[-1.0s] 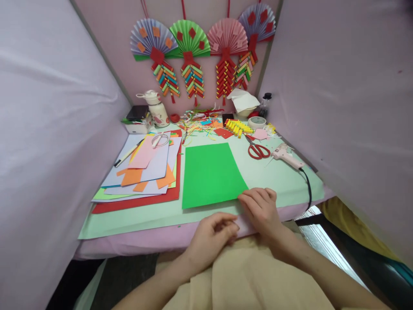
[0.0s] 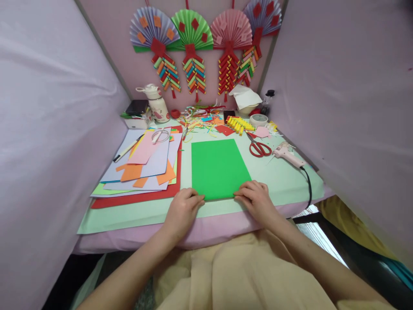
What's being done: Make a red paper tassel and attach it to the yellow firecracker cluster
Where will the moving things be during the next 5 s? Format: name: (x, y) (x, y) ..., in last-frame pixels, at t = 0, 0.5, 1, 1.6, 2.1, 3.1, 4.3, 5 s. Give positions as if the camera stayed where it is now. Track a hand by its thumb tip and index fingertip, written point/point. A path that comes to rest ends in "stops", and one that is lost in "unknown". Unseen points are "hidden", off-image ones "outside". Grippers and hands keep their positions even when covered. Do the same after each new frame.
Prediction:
left hand: (203, 200)/(205, 199) (198, 196)/(198, 201) (198, 193)/(195, 197) (198, 194)/(191, 199) (198, 194)/(191, 199) (198, 194)/(192, 199) (212, 206)/(221, 195) (214, 211)/(217, 195)
right hand: (236, 195)/(234, 197) (245, 189)/(247, 193) (246, 188)/(251, 192) (248, 187)/(256, 192) (250, 187)/(257, 191) (250, 189)/(258, 191) (242, 202)/(231, 195) (239, 206)/(232, 194)

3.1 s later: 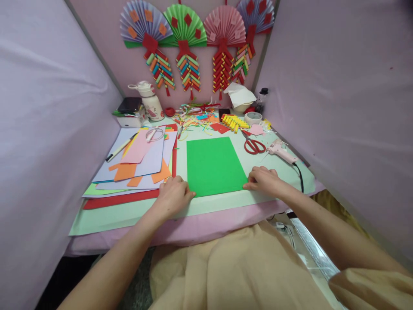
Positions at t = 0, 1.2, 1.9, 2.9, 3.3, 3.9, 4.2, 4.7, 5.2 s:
left hand: (193, 192)/(187, 197) (207, 204)/(216, 193) (210, 208)/(212, 193) (212, 216)/(220, 199) (221, 213)/(224, 198) (217, 217)/(216, 205) (204, 219)/(200, 208) (204, 220)/(200, 201) (216, 202)/(219, 190)
right hand: (244, 185)/(252, 187) (237, 198)/(226, 192) (233, 203)/(227, 190) (241, 206)/(230, 189) (227, 211)/(218, 195) (236, 207)/(229, 191) (240, 207)/(234, 192) (249, 202)/(244, 188) (257, 193)/(248, 193)

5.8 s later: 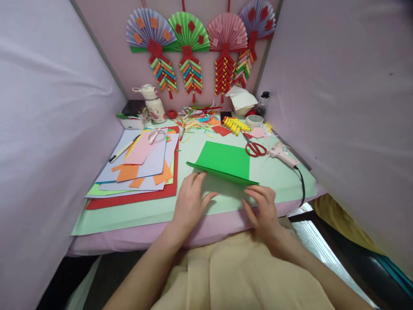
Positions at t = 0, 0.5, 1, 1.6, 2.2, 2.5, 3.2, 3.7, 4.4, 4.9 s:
green paper sheet: (224, 161) (222, 161) (225, 166) (233, 162) (221, 178) (220, 172) (216, 169) stops
left hand: (213, 190)/(207, 174) (212, 188)/(218, 179) (182, 181)/(184, 183) (204, 191)/(198, 187) (203, 206)/(199, 199) (199, 209)/(204, 196) (203, 200)/(207, 194) (198, 198)/(198, 202) (195, 191)/(193, 195) (206, 192)/(205, 196)
right hand: (247, 200)/(246, 192) (241, 204)/(237, 199) (242, 203)/(236, 200) (235, 218)/(235, 213) (237, 214)/(226, 210) (249, 204)/(239, 201) (235, 197)/(231, 196) (236, 194)/(236, 196) (238, 186)/(242, 191) (236, 188)/(238, 189)

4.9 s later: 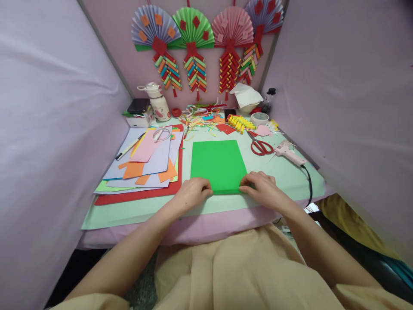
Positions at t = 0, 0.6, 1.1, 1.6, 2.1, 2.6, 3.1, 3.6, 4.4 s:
left hand: (211, 190)/(209, 194) (209, 191)/(201, 194) (205, 189)/(197, 192) (206, 189)/(196, 190) (206, 189)/(196, 190) (206, 189)/(196, 189) (209, 186)/(195, 188) (206, 186)/(197, 187) (207, 194)/(212, 190)
right hand: (240, 187)/(242, 188) (232, 188)/(240, 190) (235, 187)/(244, 189) (235, 188)/(245, 189) (241, 187)/(249, 190) (241, 188)/(252, 190) (245, 185)/(255, 188) (246, 185)/(256, 186) (245, 190)/(235, 185)

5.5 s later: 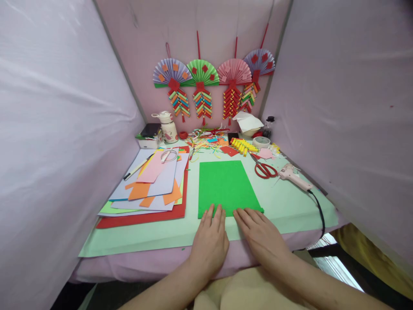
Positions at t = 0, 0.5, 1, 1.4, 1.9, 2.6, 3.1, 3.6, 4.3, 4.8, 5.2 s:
left hand: (222, 231)/(225, 212) (210, 230)/(211, 211) (207, 233)/(210, 212) (206, 233)/(208, 212) (203, 232)/(204, 213) (239, 240)/(235, 217) (240, 239)/(235, 215) (216, 240)/(207, 215) (224, 219)/(230, 214) (227, 222)/(230, 220) (201, 222)/(206, 221)
right hand: (248, 225)/(234, 214) (274, 236)/(255, 214) (277, 233)/(260, 213) (275, 230)/(262, 212) (277, 230)/(266, 212) (244, 232)/(235, 217) (242, 230)/(233, 215) (270, 228)/(263, 212) (265, 223)/(260, 211) (234, 218)/(233, 220) (257, 218)/(257, 220)

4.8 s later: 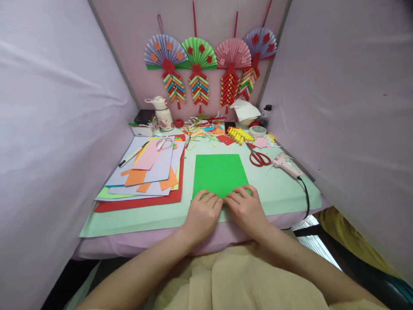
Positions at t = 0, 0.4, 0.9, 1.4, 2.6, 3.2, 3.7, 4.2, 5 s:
green paper sheet: (220, 177) (217, 180) (219, 185) (229, 184) (208, 178) (219, 177) stops
left hand: (221, 205)/(224, 203) (197, 205)/(201, 204) (186, 208)/(189, 207) (177, 212)/(185, 206) (240, 207)/(237, 211) (229, 217)/(233, 206) (209, 205)/(215, 199) (215, 205)/(217, 201) (200, 205)/(201, 205)
right hand: (227, 202)/(226, 203) (248, 201)/(249, 203) (257, 204)/(261, 206) (267, 192)/(271, 185) (234, 217)/(228, 205) (251, 199)/(246, 196) (242, 203)/(236, 197) (229, 201)/(225, 198) (236, 200)/(235, 202)

